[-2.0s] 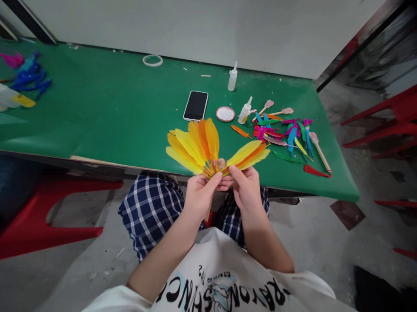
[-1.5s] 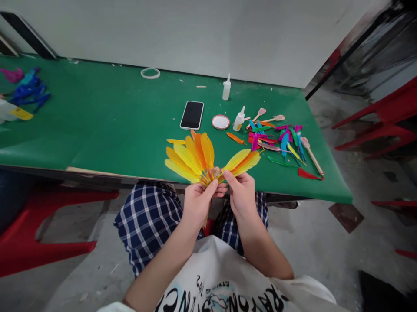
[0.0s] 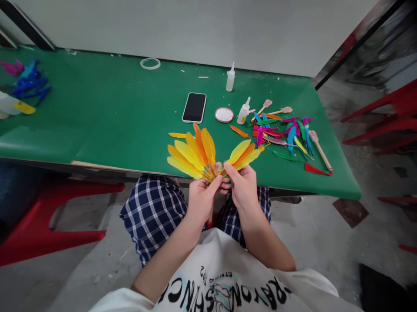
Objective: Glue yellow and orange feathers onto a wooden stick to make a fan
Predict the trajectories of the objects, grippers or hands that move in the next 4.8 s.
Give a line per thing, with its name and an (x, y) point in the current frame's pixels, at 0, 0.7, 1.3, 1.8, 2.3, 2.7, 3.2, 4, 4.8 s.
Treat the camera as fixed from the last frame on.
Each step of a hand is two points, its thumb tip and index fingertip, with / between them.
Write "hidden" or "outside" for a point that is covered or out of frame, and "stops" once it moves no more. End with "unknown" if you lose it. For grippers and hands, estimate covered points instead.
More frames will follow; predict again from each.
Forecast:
yellow and orange feather fan on a wooden stick: (208, 168) (206, 165) (205, 165) (209, 163) (211, 157) (212, 150) (211, 147) (209, 141) (210, 143)
orange feather: (245, 155) (236, 156) (239, 152) (241, 148) (243, 141) (239, 137) (247, 131) hidden (190, 108)
yellow feather: (238, 153) (241, 144) (235, 145) stops
left hand: (223, 176)/(225, 177) (218, 176)/(218, 171) (219, 176)/(219, 173) (221, 173)/(223, 171) (222, 164)/(222, 163) (222, 154)/(220, 157) (221, 149)/(220, 152) (215, 140)/(217, 144) (193, 99)/(196, 99)
right hand: (226, 163)/(228, 167) (247, 153)/(247, 149) (225, 163)/(226, 164) (228, 156)/(229, 156) (238, 139)/(240, 140) (242, 131)/(243, 132) (256, 121)/(257, 125) (241, 138)/(239, 137) (238, 112)/(241, 111)

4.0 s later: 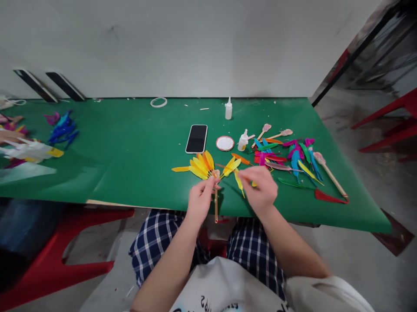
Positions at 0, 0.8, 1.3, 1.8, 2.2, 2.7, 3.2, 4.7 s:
yellow and orange feather fan on a wooden stick: (212, 172) (205, 165) stops
orange feather: hidden (191, 146) (201, 147) (204, 148) (206, 150) (208, 151) (220, 160) (229, 170)
glue bottle with yellow label: (243, 141) (245, 139) (245, 145) (247, 145) (247, 149) (250, 150) (246, 152) (264, 144)
left hand: (216, 177)/(219, 178) (193, 139)/(197, 138) (203, 143)/(206, 142) (207, 145)/(208, 144) (209, 146)/(210, 145) (211, 147)/(212, 147) (223, 158)/(225, 155) (234, 167)/(238, 163)
right hand: (241, 175)/(239, 174) (238, 142)/(241, 140) (237, 146)/(244, 141) (238, 148)/(242, 139) (238, 147)/(238, 142) (238, 147)/(248, 152) (248, 136)/(243, 149) (275, 133)/(253, 137)

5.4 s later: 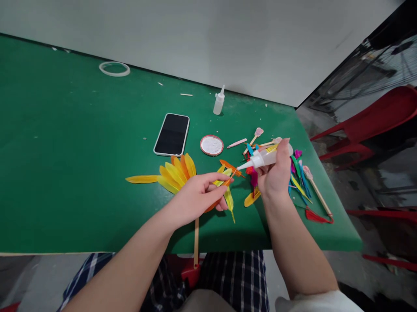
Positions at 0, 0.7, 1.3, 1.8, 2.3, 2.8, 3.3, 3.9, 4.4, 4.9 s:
orange feather: (221, 190) (215, 188) (218, 191) (217, 191) (217, 192) (217, 192) (217, 193) (217, 192) (216, 191) (213, 183)
glue bottle with yellow label: (268, 155) (256, 161) (264, 152) (263, 151) (263, 151) (263, 151) (263, 152) (266, 151) (266, 152) (290, 140)
left hand: (231, 188)/(233, 183) (227, 181)/(227, 176) (228, 185)/(229, 174) (229, 184)/(229, 175) (229, 184)/(229, 175) (228, 185)/(229, 175) (229, 185)/(229, 175) (227, 184)/(228, 173) (227, 184)/(228, 174) (220, 180)/(222, 175)
right hand: (291, 144)/(262, 151) (255, 145)/(244, 149) (282, 137)/(261, 150) (282, 137)/(261, 151) (282, 137)/(260, 149) (281, 137)/(261, 150) (280, 137)/(261, 150) (287, 137)/(263, 148) (280, 140)/(260, 150) (302, 137)/(284, 136)

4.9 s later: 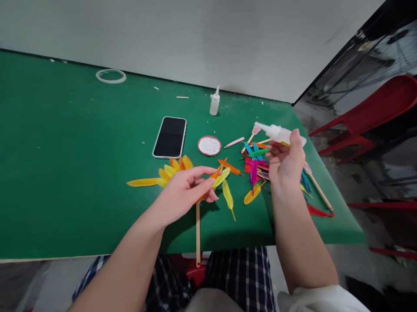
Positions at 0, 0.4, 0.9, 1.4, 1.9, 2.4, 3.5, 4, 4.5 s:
yellow and orange feather fan on a wooden stick: (184, 169) (184, 169) (184, 169) (184, 169) (193, 189) (195, 185) (207, 159) (206, 161) (198, 157)
orange feather: (210, 183) (192, 169) (202, 161) (221, 178) (251, 155) (289, 147) (253, 154) (250, 155) (246, 153)
glue bottle with yellow label: (284, 136) (242, 147) (235, 150) stops
left hand: (216, 179)/(220, 174) (197, 169)/(200, 165) (193, 175)/(208, 167) (206, 193)/(225, 186) (207, 211)/(191, 221) (200, 216)/(198, 213) (219, 177)/(216, 174) (219, 174)/(214, 186) (211, 169)/(206, 183)
right hand: (295, 132)/(279, 133) (235, 150)/(241, 141) (228, 158)/(236, 146) (219, 170)/(216, 177) (256, 141)/(245, 148) (302, 131)/(281, 137) (250, 149)/(247, 156) (245, 151)/(244, 156) (256, 148)/(263, 139)

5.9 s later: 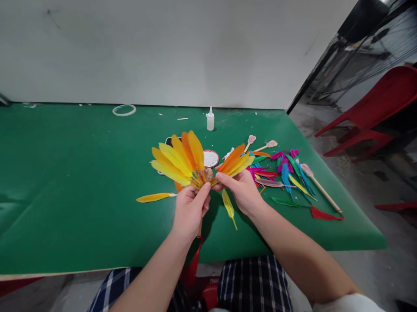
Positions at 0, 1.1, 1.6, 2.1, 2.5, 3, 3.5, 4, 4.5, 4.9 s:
left hand: (211, 182)/(206, 196) (218, 186)/(214, 192) (216, 186)/(214, 190) (214, 184)/(210, 195) (212, 184)/(210, 194) (210, 182)/(211, 182) (212, 182)/(214, 186) (214, 182)/(216, 179) stops

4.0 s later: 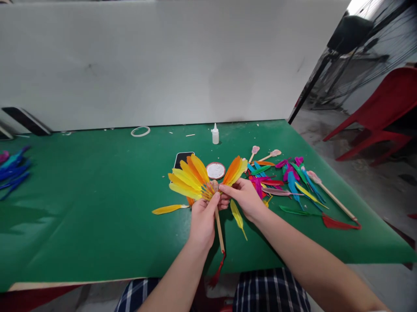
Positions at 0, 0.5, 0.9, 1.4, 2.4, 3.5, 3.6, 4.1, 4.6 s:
left hand: (222, 192)/(224, 190) (221, 193)/(223, 191) (222, 193)/(223, 191) (221, 193)/(223, 191) (223, 194)/(224, 189) (220, 193)/(224, 191) (219, 193)/(223, 193) (220, 194)/(222, 195) (213, 192)/(222, 189)

